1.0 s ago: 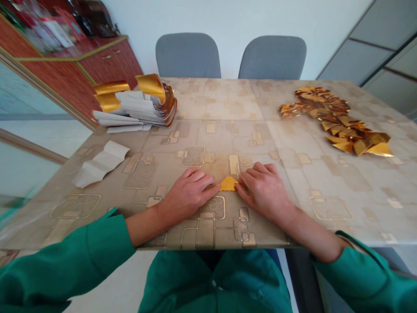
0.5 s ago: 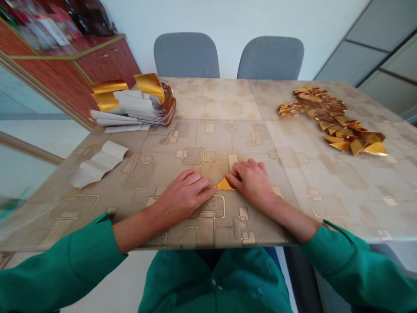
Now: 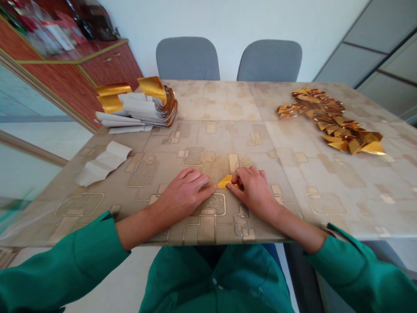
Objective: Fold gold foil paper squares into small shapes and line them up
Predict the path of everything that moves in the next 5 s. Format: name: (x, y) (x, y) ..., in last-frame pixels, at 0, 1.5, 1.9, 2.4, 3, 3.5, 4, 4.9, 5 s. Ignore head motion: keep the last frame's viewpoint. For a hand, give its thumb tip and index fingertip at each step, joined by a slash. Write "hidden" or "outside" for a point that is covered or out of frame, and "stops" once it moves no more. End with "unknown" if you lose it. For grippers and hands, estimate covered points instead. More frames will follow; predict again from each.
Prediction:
small folded gold foil piece: (225, 183) (224, 168) (225, 169) (221, 163) (222, 165) (224, 168) stops
left hand: (208, 193)/(215, 188) (215, 167)/(218, 168) (217, 165)/(221, 165) (226, 165)/(221, 170) (224, 171)/(217, 162) (223, 172)/(221, 166) stops
right hand: (231, 183)/(236, 186) (234, 169)/(228, 172) (230, 171)/(225, 172) (223, 172)/(219, 163) (231, 174)/(223, 160) (233, 172)/(228, 164) (231, 172)/(227, 165) (234, 169)/(230, 164) (234, 170)/(229, 165)

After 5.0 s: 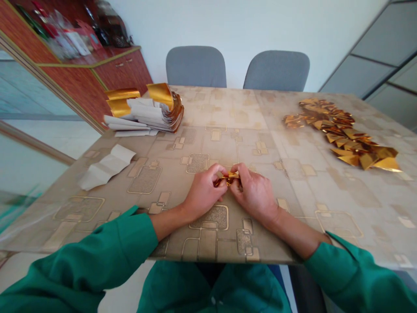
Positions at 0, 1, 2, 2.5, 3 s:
small folded gold foil piece: (229, 177) (295, 137) hidden hidden hidden
left hand: (225, 184)/(227, 179) (225, 180)/(228, 167) (226, 180)/(230, 177) (227, 180)/(232, 182) (226, 181)/(232, 183)
right hand: (238, 180)/(234, 175) (301, 137)/(300, 137) (303, 129)/(305, 127) (304, 128)/(306, 127) (301, 130)/(304, 127)

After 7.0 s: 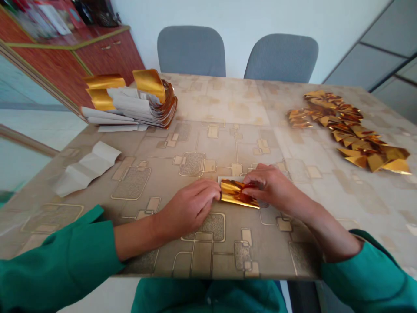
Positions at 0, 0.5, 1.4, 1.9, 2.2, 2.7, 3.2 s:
gold foil sheet with white back: (237, 193) (237, 190) (236, 186) stops
left hand: (215, 200)/(223, 203) (235, 253)/(242, 204) unknown
right hand: (241, 190)/(245, 194) (240, 181)/(247, 187) (241, 176)/(247, 180) (244, 177)/(248, 178) (246, 206)/(245, 207) (249, 208)/(246, 208) (239, 196)/(244, 198)

